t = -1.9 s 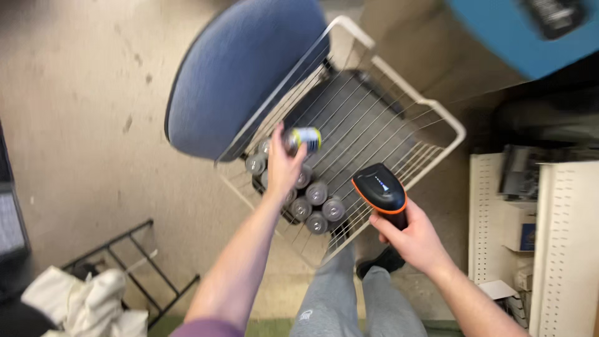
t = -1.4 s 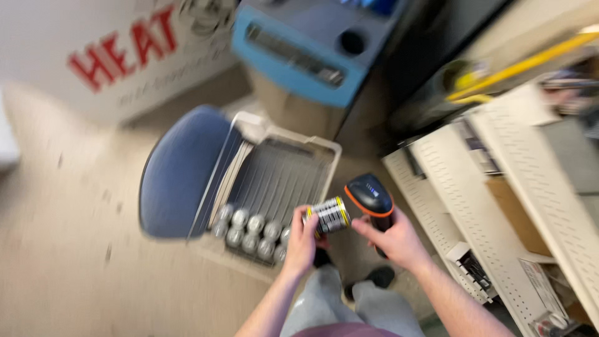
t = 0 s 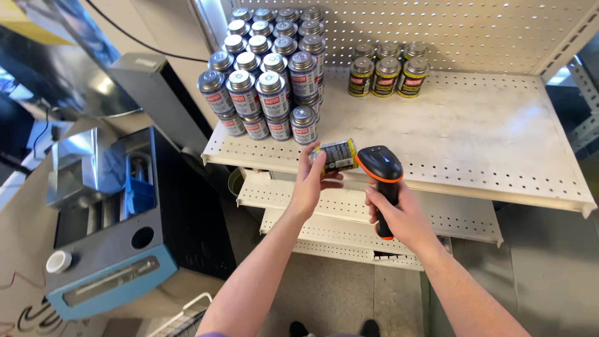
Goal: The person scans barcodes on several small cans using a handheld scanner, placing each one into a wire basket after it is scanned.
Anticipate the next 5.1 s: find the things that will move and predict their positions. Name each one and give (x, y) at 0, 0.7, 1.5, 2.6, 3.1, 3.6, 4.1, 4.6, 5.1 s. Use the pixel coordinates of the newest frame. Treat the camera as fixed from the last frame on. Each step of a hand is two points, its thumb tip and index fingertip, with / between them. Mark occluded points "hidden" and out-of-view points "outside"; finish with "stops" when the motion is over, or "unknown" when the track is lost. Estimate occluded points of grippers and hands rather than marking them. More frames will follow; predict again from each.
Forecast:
black and orange barcode scanner: (381, 170) (390, 156) (410, 152) (404, 148) (407, 149) (420, 141) (433, 132) (431, 133) (380, 160)
small black and yellow can: (335, 156) (363, 122) (374, 113) (373, 114) (372, 111) (369, 112) (363, 92) (365, 90) (352, 96)
left hand: (320, 153)/(318, 143) (350, 114)/(347, 109) (360, 104)/(355, 102) (361, 105)/(355, 105) (359, 102)/(354, 102) (379, 105)/(350, 101) (382, 89)/(347, 83) (391, 85)/(346, 83) (283, 268)/(265, 263)
right hand: (364, 188)/(368, 196) (373, 179)/(377, 177) (395, 175)/(396, 172) (390, 170)/(392, 172) (392, 171)/(394, 174) (407, 165)/(408, 158) (419, 151)/(420, 146) (418, 152)/(419, 149) (375, 183)/(380, 185)

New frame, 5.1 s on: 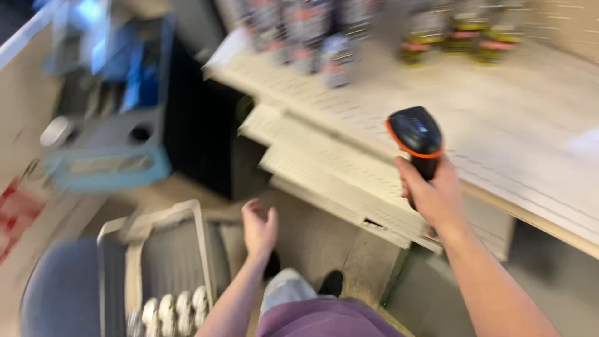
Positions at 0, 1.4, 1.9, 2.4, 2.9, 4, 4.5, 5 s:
black and orange barcode scanner: (416, 137) (198, 288) (204, 270) (223, 244) (311, 178) (463, 120) (455, 137) (470, 138)
small black and yellow can: (199, 301) hidden (146, 300) (155, 289) (243, 215) (380, 83) (443, 72) (451, 71)
left hand: (271, 211)/(254, 201) (205, 300)/(196, 286) (197, 298)/(175, 292) (198, 278)/(193, 272) (254, 201)/(250, 187) (371, 73)/(373, 67) (431, 49)/(426, 55) (437, 47)/(430, 50)
right hand: (399, 161)/(404, 166) (200, 304)/(201, 292) (203, 288)/(206, 275) (213, 262)/(224, 248) (297, 193)/(305, 185) (436, 130)/(435, 141) (424, 154)/(426, 155) (438, 157)/(437, 160)

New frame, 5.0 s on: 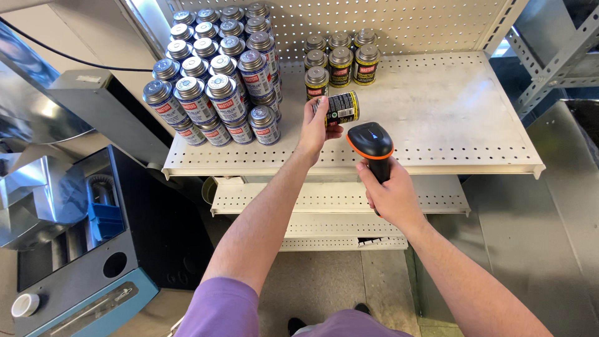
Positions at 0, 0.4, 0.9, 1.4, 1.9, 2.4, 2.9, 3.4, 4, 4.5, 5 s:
black and orange barcode scanner: (372, 146) (372, 143) (373, 141) (383, 138) (396, 127) (410, 118) (408, 124) (339, 159) (208, 316) outside outside
small black and yellow can: (339, 109) (340, 108) (338, 106) (337, 111) (344, 80) (344, 85) (344, 80) stops
left hand: (324, 97)/(322, 99) (325, 97)/(323, 99) (323, 95)/(321, 97) (327, 100)/(322, 101) (359, 71)/(329, 65) (363, 75)/(333, 65) (364, 67)/(337, 61) (302, 274)/(294, 266) outside outside outside
right hand: (360, 167)/(362, 170) (361, 164)/(364, 168) (361, 162)/(364, 167) (373, 161)/(374, 160) (385, 147)/(386, 150) (400, 138)/(404, 143) (400, 144)/(404, 147) (337, 182)/(344, 187) (221, 333)/(222, 330) outside outside

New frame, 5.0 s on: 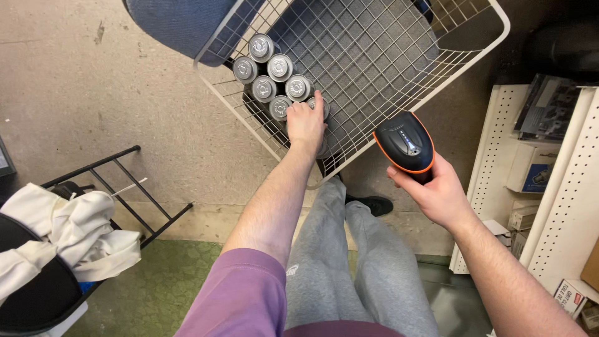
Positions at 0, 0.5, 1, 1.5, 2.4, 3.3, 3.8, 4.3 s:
black and orange barcode scanner: (406, 146) (413, 148) (526, 192) outside hidden hidden hidden hidden
small black and yellow can: (318, 109) (329, 109) (425, 176) outside hidden outside outside outside
left hand: (326, 129)/(317, 92) (330, 129)/(324, 96) (428, 206)/(410, 157) outside unknown
right hand: (390, 171)/(398, 165) (396, 172)/(407, 154) (487, 220)/(502, 213) outside unknown

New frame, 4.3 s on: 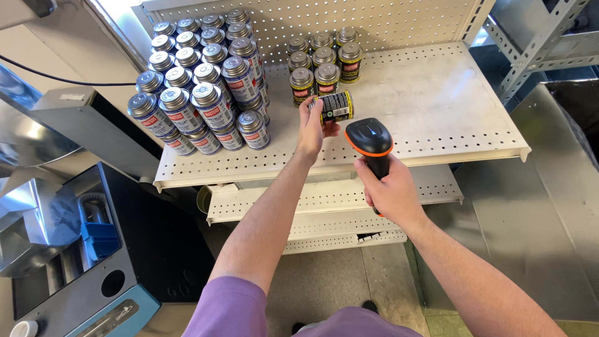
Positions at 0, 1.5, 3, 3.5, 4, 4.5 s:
black and orange barcode scanner: (370, 141) (400, 127) (366, 138) (262, 262) outside outside
small black and yellow can: (333, 108) (353, 72) (348, 70) stops
left hand: (319, 101)/(316, 98) (363, 69)/(349, 56) (330, 193)/(327, 187) outside outside outside
right hand: (359, 166)/(360, 168) (388, 149)/(393, 154) (363, 161)/(363, 160) (274, 279)/(273, 277) outside outside

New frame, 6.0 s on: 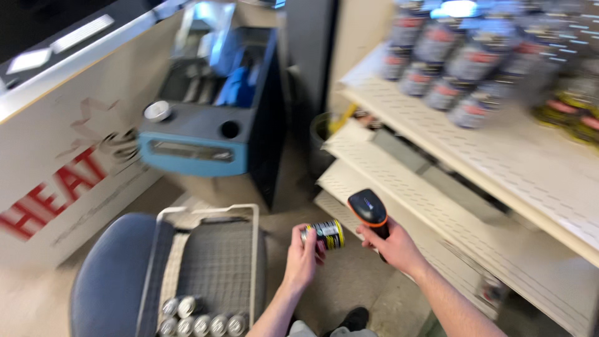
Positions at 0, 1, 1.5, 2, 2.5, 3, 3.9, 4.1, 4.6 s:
black and orange barcode scanner: (370, 212) (589, 203) (598, 212) outside outside outside outside outside outside
small black and yellow can: (325, 235) (519, 144) (564, 141) (578, 133) (578, 130) (576, 132) (573, 124) stops
left hand: (312, 231)/(313, 229) (517, 125)/(492, 125) (551, 120)/(549, 116) (560, 115)/(566, 105) (559, 115)/(568, 104) (559, 115)/(566, 104) outside/(561, 100) outside/(561, 96) outside/(556, 98)
right hand: (362, 230)/(362, 228) (553, 215)/(547, 213) (556, 222)/(552, 225) (573, 219)/(568, 224) (582, 216)/(573, 218) (581, 209)/(572, 215) outside outside outside

